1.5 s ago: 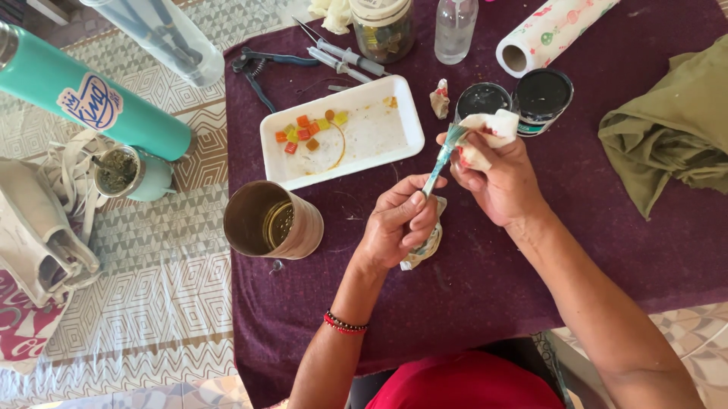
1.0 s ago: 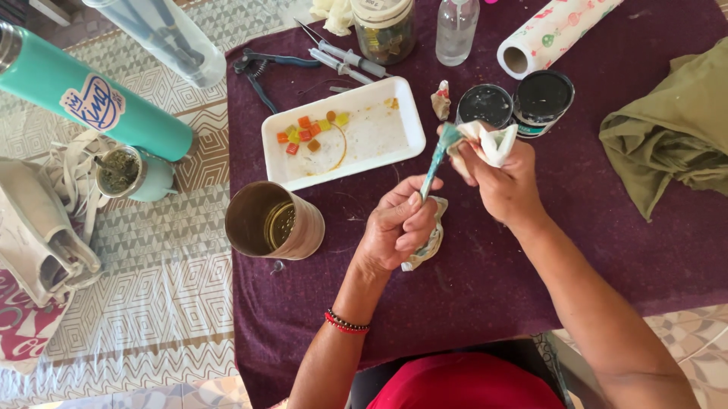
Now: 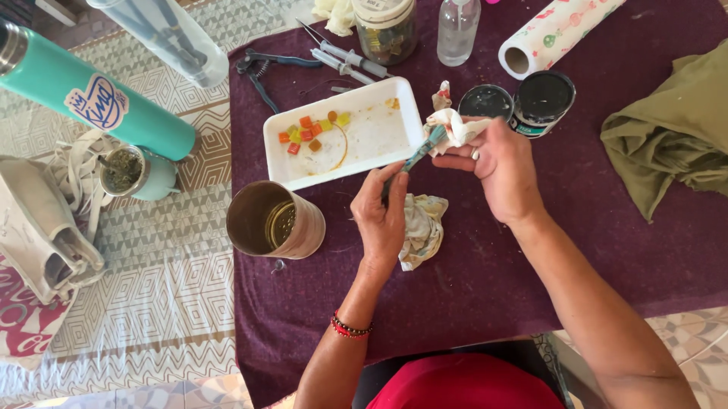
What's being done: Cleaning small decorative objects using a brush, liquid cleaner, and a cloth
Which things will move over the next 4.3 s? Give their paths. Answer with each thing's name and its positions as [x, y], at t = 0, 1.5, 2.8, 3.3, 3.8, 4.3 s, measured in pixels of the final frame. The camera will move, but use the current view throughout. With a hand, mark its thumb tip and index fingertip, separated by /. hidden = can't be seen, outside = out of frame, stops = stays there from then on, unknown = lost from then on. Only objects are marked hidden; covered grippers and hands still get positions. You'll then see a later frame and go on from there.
teal paintbrush: [414, 159] [426, 166] [433, 171] [410, 158] [433, 165] [438, 167]
crumpled white paper towel: [455, 128] [452, 135] [457, 136] [439, 141] [434, 159] [483, 125]
left hand: [403, 174]/[404, 162] [417, 184]/[423, 177] [420, 187]/[433, 185] [408, 182]/[410, 176] [429, 190]/[396, 153] [429, 195]/[426, 167]
right hand: [487, 126]/[450, 121] [454, 137]/[444, 135] [451, 135]/[443, 136] [440, 146]/[429, 145] [434, 152]/[429, 152] [494, 115]/[488, 110]

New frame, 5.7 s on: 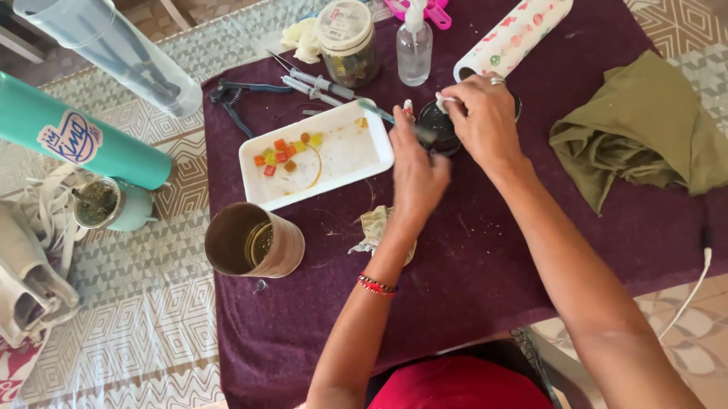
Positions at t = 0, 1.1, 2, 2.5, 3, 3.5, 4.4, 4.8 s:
teal paintbrush: [392, 119] [396, 110] [457, 57] [459, 62] [459, 50] [360, 121] [341, 131] [348, 124]
crumpled white paper towel: [445, 103] [437, 115] [476, 121] [499, 124] [526, 75] [414, 93] [403, 98] [399, 99]
left hand: [435, 157]/[396, 109] [462, 146]/[389, 97] [503, 136]/[467, 53] [508, 138]/[472, 59] [519, 149]/[473, 61] [360, 144]/[361, 144] [346, 149]/[341, 144] [351, 145]/[344, 137]
right hand: [443, 100]/[441, 95] [438, 115]/[437, 119] [496, 114]/[490, 109] [517, 117]/[505, 119] [535, 82]/[533, 78] [414, 90]/[417, 85] [402, 81]/[398, 79] [424, 137]/[412, 98]

